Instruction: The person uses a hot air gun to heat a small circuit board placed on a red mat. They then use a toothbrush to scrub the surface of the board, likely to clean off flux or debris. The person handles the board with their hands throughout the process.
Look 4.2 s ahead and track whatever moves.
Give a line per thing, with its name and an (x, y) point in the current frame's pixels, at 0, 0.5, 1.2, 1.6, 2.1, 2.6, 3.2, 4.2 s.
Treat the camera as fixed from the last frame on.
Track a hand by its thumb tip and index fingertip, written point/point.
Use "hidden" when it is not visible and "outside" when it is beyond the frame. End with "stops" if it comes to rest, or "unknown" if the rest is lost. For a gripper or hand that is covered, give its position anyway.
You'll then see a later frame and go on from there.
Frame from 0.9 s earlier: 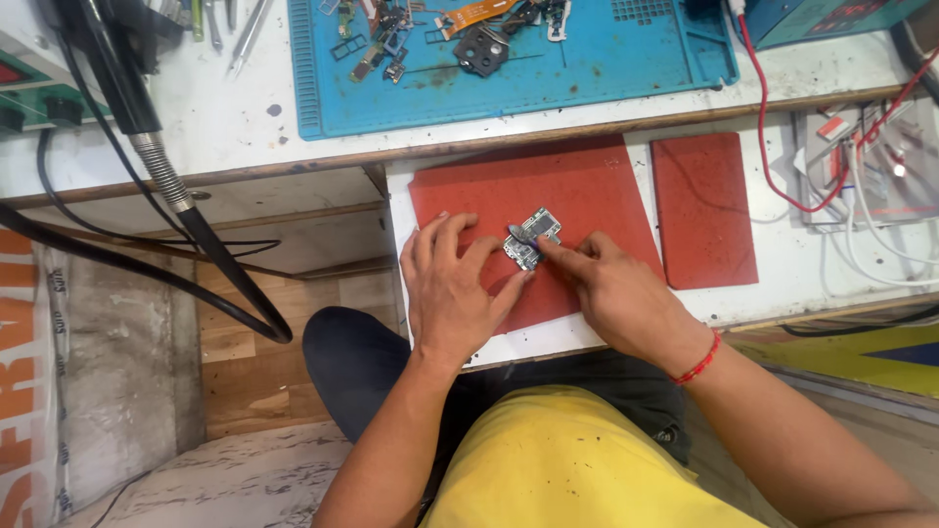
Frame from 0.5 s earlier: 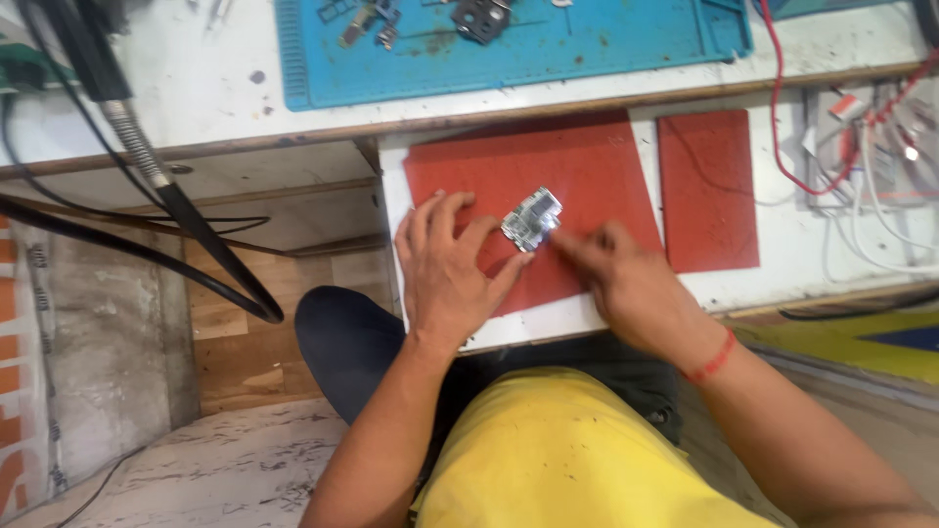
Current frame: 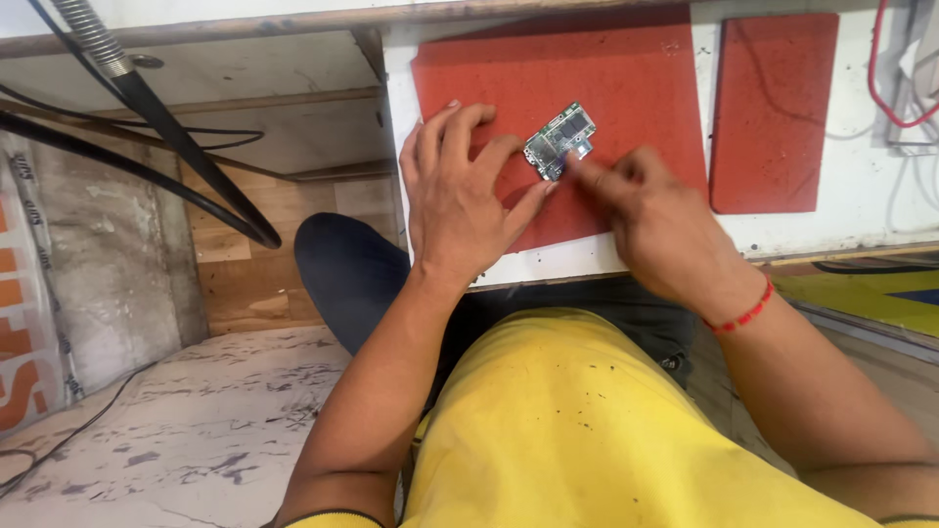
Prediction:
small green circuit board: (559, 141) (551, 147) (543, 140) (538, 145) (545, 147) (552, 148) stops
purple toothbrush: (568, 164) (556, 176) (547, 156) (571, 132) (563, 163) (588, 125) (568, 162) (568, 150)
right hand: (612, 206)/(571, 159) (614, 213)/(568, 162) (612, 195)/(561, 148) (624, 200)/(569, 150) (616, 199)/(574, 148) (617, 186)/(585, 134) (626, 200)/(582, 149) (620, 192)/(578, 143)

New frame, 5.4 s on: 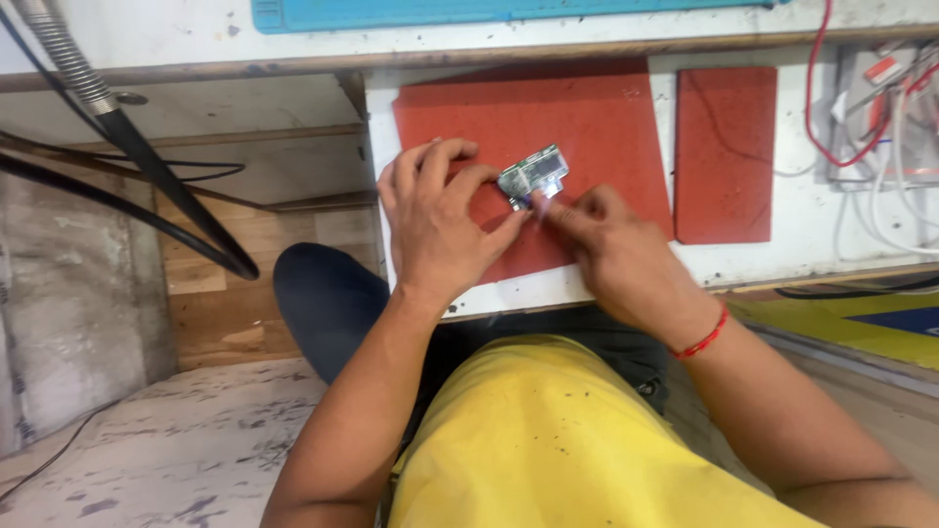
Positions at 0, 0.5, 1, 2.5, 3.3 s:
purple toothbrush: (537, 202) (535, 198) (539, 202) (553, 211) (681, 148)
left hand: (518, 218)/(490, 180) (519, 219)/(490, 184) (517, 217)/(488, 185) (511, 214)/(488, 165) (371, 137)/(320, 94)
right hand: (591, 233)/(545, 190) (582, 225)/(545, 182) (595, 233)/(551, 187) (587, 227)/(541, 171) (670, 198)/(669, 165)

